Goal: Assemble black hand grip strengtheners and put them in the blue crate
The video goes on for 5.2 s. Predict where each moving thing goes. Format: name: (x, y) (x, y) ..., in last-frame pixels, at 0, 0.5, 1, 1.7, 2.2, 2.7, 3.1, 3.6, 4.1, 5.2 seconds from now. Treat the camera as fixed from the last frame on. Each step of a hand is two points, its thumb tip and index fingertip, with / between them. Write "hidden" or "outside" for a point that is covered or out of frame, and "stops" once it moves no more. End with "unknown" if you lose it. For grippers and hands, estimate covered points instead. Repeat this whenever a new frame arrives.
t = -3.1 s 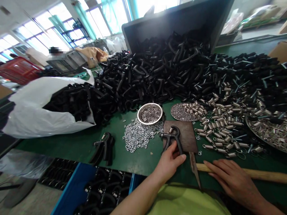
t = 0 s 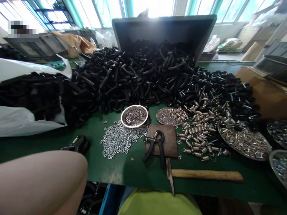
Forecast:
wooden-handled hammer: (202, 174) (202, 174) (202, 174) (202, 174) (202, 174) (202, 174) (202, 174) (202, 174) (202, 174) (189, 148)

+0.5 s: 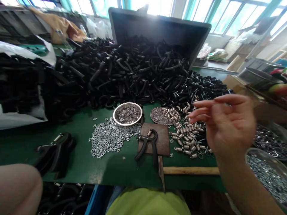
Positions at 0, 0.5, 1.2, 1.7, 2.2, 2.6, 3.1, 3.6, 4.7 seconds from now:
wooden-handled hammer: (193, 171) (193, 171) (193, 171) (193, 171) (193, 171) (193, 171) (193, 171) (193, 171) (179, 147)
right hand: (216, 104)/(217, 99) (152, 130)/(152, 130) (150, 130)/(150, 131) (159, 118)/(157, 116) (154, 127)/(154, 128) (150, 140)/(149, 140) (150, 139)/(150, 139) (177, 169)/(173, 160) (170, 142)/(165, 132)

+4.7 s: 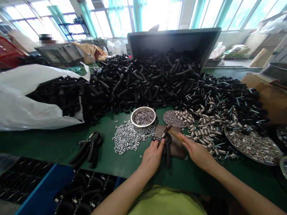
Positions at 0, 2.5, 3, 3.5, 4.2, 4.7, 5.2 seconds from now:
wooden-handled hammer: (195, 149) (199, 168) stops
black hand grip strengthener: (164, 148) (89, 152) (88, 150) (87, 147) stops
black plastic grip handle: hidden hidden hidden (155, 91) (137, 134) (146, 134) (150, 135)
steel coil spring: hidden hidden hidden hidden hidden (196, 130) (183, 141)
left hand: (159, 150)/(163, 141) (82, 155)/(81, 155) unknown

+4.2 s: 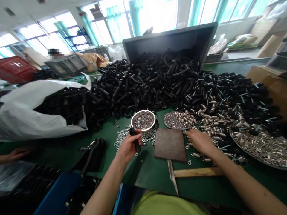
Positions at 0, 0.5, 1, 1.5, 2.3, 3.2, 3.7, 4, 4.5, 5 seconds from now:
black plastic grip handle: (135, 139) (146, 137) (149, 139) (151, 152) (164, 160) (158, 166) (164, 163) (166, 161) (161, 160) (159, 158)
steel coil spring: hidden (197, 131) (181, 144) (168, 152) (171, 152) (165, 146) (167, 148) (166, 146) (165, 144) (160, 146)
adjusting screw with black knob: hidden hidden hidden hidden hidden hidden hidden hidden (198, 116) (179, 134)
left hand: (140, 135)/(141, 131) (145, 142)/(148, 141) (154, 142)/(155, 137) (166, 155)/(164, 151) (178, 164)/(174, 161) (163, 148)/(169, 157) (164, 143)/(172, 157) (171, 152)/(172, 160) (159, 142)/(169, 153) (156, 143)/(158, 147)
right hand: (190, 137)/(185, 136) (195, 132)/(196, 131) (183, 149)/(185, 146) (169, 153)/(170, 149) (171, 153)/(166, 151) (198, 126)/(198, 127) (167, 149)/(167, 149) (168, 149)/(164, 152) (199, 119)/(195, 118) (185, 136)/(181, 133)

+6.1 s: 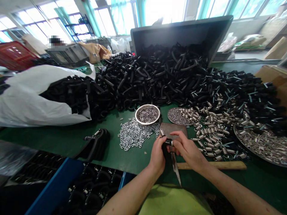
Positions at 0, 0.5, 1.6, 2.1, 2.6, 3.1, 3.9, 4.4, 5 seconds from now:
black plastic grip handle: (165, 150) hidden (167, 142) (167, 142) (167, 143) (165, 138) (160, 139) (162, 144) (161, 144)
steel coil spring: (162, 133) hidden hidden (171, 134) (173, 134) (174, 134) (170, 132) (167, 128) (160, 128)
adjusting screw with black knob: (170, 142) (170, 139) (170, 141) (169, 141) (170, 142) (168, 137) (165, 137) (163, 134) (158, 132)
right hand: (172, 142)/(169, 137) (173, 137)/(172, 137) (146, 116)/(148, 114) (169, 128)/(166, 130) (170, 139)/(166, 137) (175, 135)/(175, 133) (171, 133)/(168, 131) (171, 123)/(169, 123) (174, 116)/(175, 117)

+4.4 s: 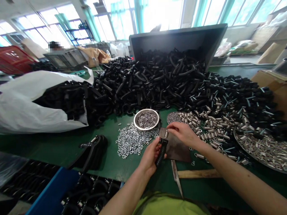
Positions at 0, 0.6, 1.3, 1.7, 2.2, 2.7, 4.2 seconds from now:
wooden-handled hammer: (205, 174) (205, 174) (205, 174) (205, 174) (205, 174) (212, 169) (206, 157)
black plastic grip handle: (161, 152) (160, 151) (163, 152) (164, 146) (166, 147) (165, 146) (163, 147)
steel coil spring: (166, 134) (159, 134) (164, 134) (169, 134) (173, 140) (172, 139) (173, 145)
adjusting screw with black knob: (162, 141) (157, 138) (159, 139) (164, 142) (169, 145) stops
left hand: (159, 138)/(164, 140) (154, 136)/(161, 140) (156, 136)/(165, 139) (169, 142)/(168, 138) (172, 155)/(168, 139) (172, 154)/(166, 141) (163, 148)/(162, 151)
right hand: (170, 129)/(168, 128) (173, 121)/(174, 122) (168, 141)/(169, 141) (172, 141)/(168, 139) (181, 152)/(178, 149) (195, 167)/(188, 160) (196, 156)/(188, 142)

